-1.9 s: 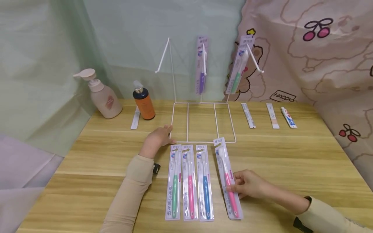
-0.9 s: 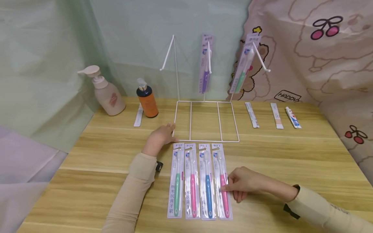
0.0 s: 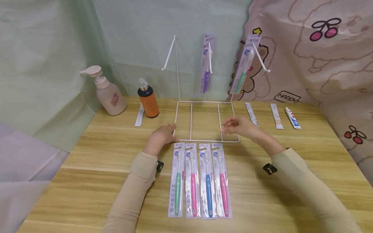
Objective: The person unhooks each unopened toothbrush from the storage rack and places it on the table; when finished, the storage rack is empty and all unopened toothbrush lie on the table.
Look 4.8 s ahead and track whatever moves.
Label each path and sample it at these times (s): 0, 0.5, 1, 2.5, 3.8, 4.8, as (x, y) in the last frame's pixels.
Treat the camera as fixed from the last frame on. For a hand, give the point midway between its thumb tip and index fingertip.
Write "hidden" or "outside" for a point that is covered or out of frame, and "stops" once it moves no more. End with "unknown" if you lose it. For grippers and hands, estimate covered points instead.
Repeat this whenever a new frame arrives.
packaged purple toothbrush: (207, 65) (207, 65) (207, 65) (205, 67) (208, 92) (210, 105)
right hand: (216, 128) (207, 99) (200, 89) (195, 88) (200, 116) (202, 133)

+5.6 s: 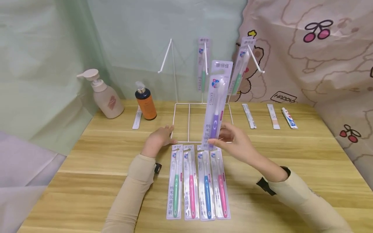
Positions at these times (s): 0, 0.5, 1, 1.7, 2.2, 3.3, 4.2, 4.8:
packaged purple toothbrush: (216, 106) (234, 135) (239, 168) (238, 182) (235, 182) stops
packaged green toothbrush: (203, 66) (203, 66) (203, 66) (203, 66) (203, 66) (203, 66) (203, 66) (190, 64)
right hand: (204, 136) (227, 154) (234, 180) (233, 194) (233, 196) (234, 158) (204, 93) (197, 75)

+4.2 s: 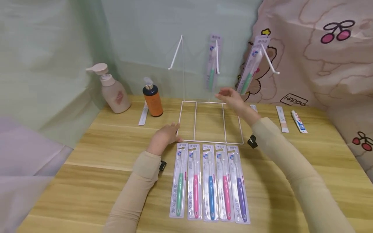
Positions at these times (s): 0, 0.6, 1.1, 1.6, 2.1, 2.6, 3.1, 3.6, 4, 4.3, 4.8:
packaged green toothbrush: (213, 63) (213, 63) (214, 64) (216, 68) (216, 74) (216, 81) (216, 87) (217, 97) (218, 100) (218, 104) (226, 130)
right hand: (213, 92) (206, 74) (205, 76) (205, 81) (205, 89) (205, 96) (207, 104) (207, 114) (207, 120) (207, 125) (221, 149)

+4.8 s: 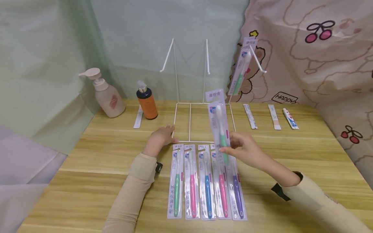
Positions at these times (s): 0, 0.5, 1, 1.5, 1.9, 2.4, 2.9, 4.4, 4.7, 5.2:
packaged green toothbrush: (219, 128) (247, 154) (256, 176) (255, 182) (253, 181) (250, 181) stops
right hand: (215, 147) (242, 169) (249, 183) (247, 187) (248, 188) (248, 188) (251, 189) (237, 89) (234, 82) (230, 86)

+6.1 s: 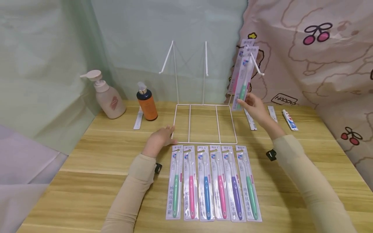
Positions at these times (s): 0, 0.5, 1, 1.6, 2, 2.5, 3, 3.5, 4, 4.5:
packaged green toothbrush: (245, 79) (247, 84) (249, 91) (253, 99) (256, 101) (264, 102) (272, 123) (268, 157) (267, 175) (267, 181)
right hand: (233, 97) (235, 105) (235, 112) (240, 119) (245, 124) (251, 127) (262, 146) (264, 174) (263, 187) (264, 193)

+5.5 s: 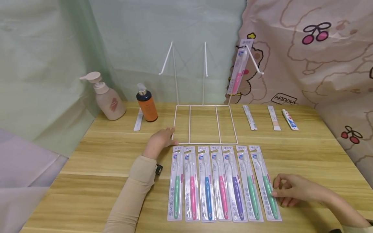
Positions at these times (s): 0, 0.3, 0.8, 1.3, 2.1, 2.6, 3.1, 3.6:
packaged pink toothbrush: (240, 67) (240, 67) (240, 67) (240, 67) (240, 67) (241, 70) (245, 75) (248, 83)
right hand: (269, 191) (267, 170) (258, 130) (240, 103) (231, 76) (230, 82) (236, 88) (239, 98)

